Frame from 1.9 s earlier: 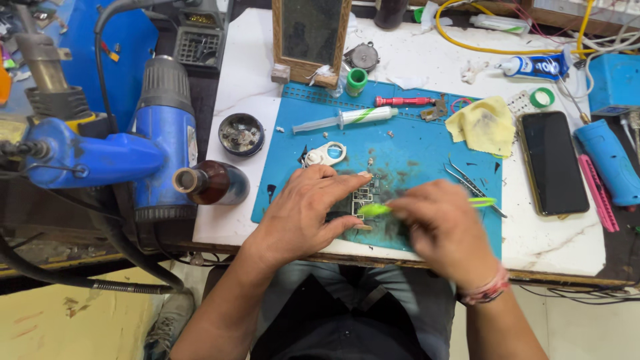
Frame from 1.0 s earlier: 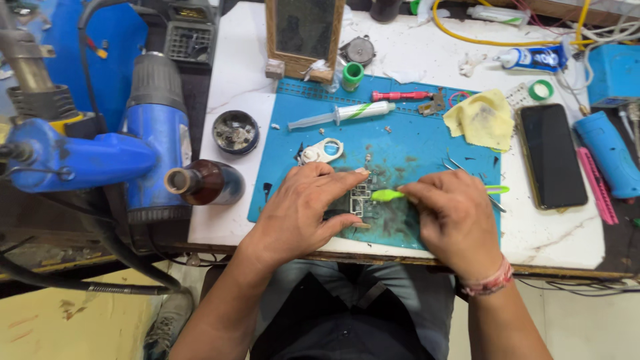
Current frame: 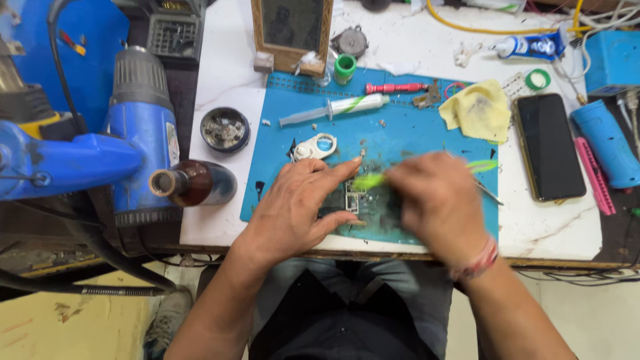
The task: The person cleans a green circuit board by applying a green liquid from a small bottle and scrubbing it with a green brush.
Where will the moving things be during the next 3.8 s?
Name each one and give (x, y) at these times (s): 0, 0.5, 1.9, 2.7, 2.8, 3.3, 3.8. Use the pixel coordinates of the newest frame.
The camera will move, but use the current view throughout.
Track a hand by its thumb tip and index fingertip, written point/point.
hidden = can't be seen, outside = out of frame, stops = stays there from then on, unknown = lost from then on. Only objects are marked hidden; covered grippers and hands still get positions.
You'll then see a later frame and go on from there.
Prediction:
green toothbrush: (426, 174) (422, 174) (424, 177) (418, 187) (418, 183) (419, 183) (414, 190)

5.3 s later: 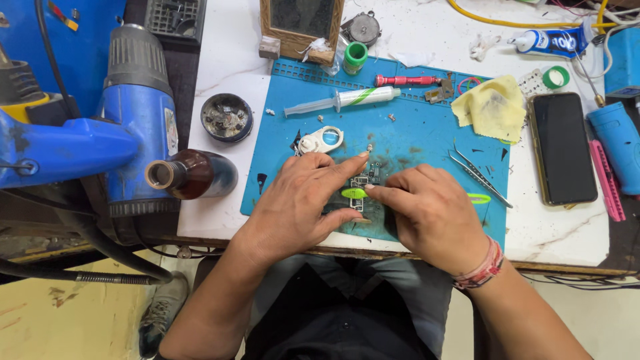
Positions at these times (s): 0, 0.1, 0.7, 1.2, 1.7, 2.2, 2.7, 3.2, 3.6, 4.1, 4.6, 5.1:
green toothbrush: (416, 196) (427, 194) (428, 195) (415, 198) (443, 197) (426, 210) (451, 203) (431, 211) (433, 212) (436, 207) (433, 210) (438, 206)
right hand: (404, 207)/(377, 190) (410, 209)/(382, 189) (414, 207)/(384, 187) (401, 213)/(374, 195) (419, 208)/(389, 190) (421, 222)/(387, 202) (425, 216)/(398, 195) (397, 224)/(372, 200) (393, 221)/(363, 203) stops

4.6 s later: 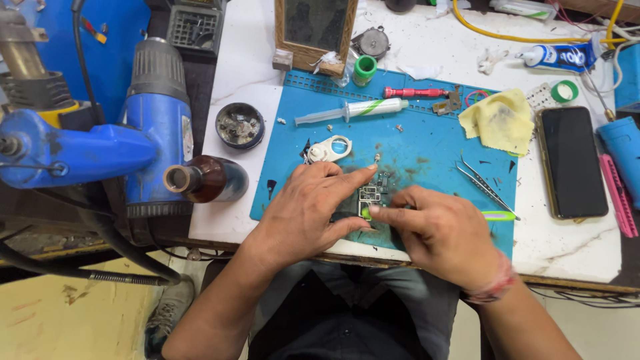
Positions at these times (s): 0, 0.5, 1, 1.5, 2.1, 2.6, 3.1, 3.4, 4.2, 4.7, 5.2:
green toothbrush: (439, 215) (444, 211) (436, 214) (440, 218) (440, 220) (441, 217) (430, 217) (442, 215) (427, 212) (441, 206) (435, 182)
green circuit board: (367, 201) (369, 199) (367, 202) (368, 201) (370, 202) (369, 201) (367, 203) (368, 199) (368, 193) (366, 194) (360, 189)
left hand: (367, 229)/(371, 167) (366, 228)/(371, 167) (365, 230)/(368, 168) (367, 227)/(371, 166) (367, 228)/(372, 164) (367, 228)/(372, 166) (365, 227)/(371, 165) (365, 227)/(371, 165) (364, 217)/(371, 162) (363, 217)/(369, 158) (357, 212)/(360, 152)
right hand: (403, 227)/(372, 210) (403, 224)/(374, 207) (402, 225)/(373, 209) (399, 227)/(373, 211) (398, 226)/(373, 210) (396, 221)/(374, 206) (395, 224)/(370, 209) (396, 222)/(372, 206) (389, 215)/(367, 200) (392, 213)/(370, 197) (397, 196)/(373, 181)

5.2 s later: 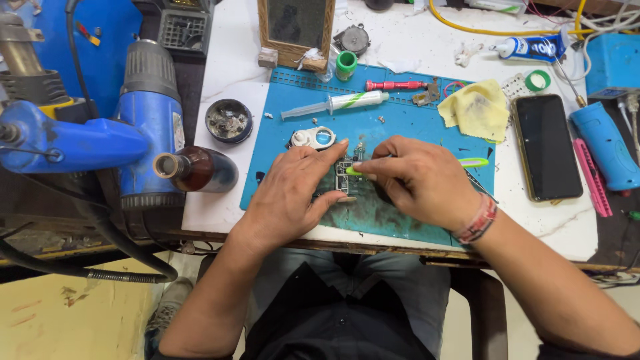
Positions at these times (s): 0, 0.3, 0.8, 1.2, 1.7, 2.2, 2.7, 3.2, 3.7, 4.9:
right hand: (382, 183)/(358, 169) (377, 177)/(353, 169) (384, 182)/(357, 173) (381, 181)/(354, 174) (378, 184)/(353, 180) (359, 188)/(358, 178) stops

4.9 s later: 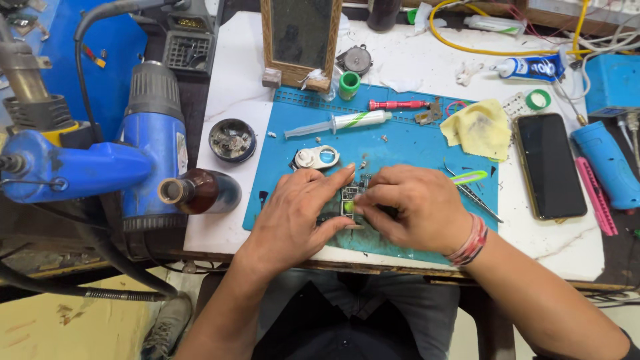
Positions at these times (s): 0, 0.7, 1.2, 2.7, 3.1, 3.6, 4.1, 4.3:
green toothbrush: (415, 190) (414, 183) (413, 182) (409, 187) (405, 186) (417, 186) (427, 171) (427, 170)
right hand: (362, 212)/(360, 205) (364, 213)/(360, 207) (364, 208)/(359, 201) (365, 215)/(359, 207) (364, 216)/(359, 208) (373, 219)/(362, 209) (380, 188)/(379, 177) (376, 185)/(374, 175)

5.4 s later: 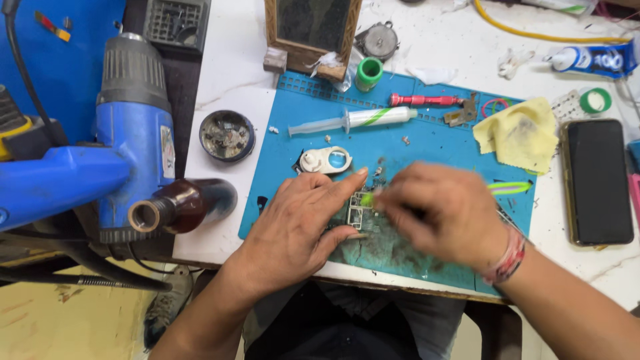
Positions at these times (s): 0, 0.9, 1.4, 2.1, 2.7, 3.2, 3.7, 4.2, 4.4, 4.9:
green toothbrush: (446, 193) (440, 200) (448, 196) (447, 207) (447, 203) (454, 198) (442, 195) (457, 175) (457, 174) (452, 186)
left hand: (355, 235)/(362, 167) (357, 234)/(362, 167) (358, 236)/(364, 169) (358, 239)/(364, 172) (355, 240)/(361, 175) (356, 241)/(362, 174) (356, 240)/(362, 173) (375, 251)/(352, 188) (375, 245)/(355, 191) (367, 245)/(364, 222)
right hand: (385, 210)/(380, 202) (387, 229)/(377, 223) (384, 226)/(384, 218) (389, 236)/(386, 229) (388, 236)/(383, 227) (392, 229)/(389, 219) (385, 216)/(378, 208) (398, 169)/(401, 159) (400, 167)/(405, 157) (390, 208)/(389, 197)

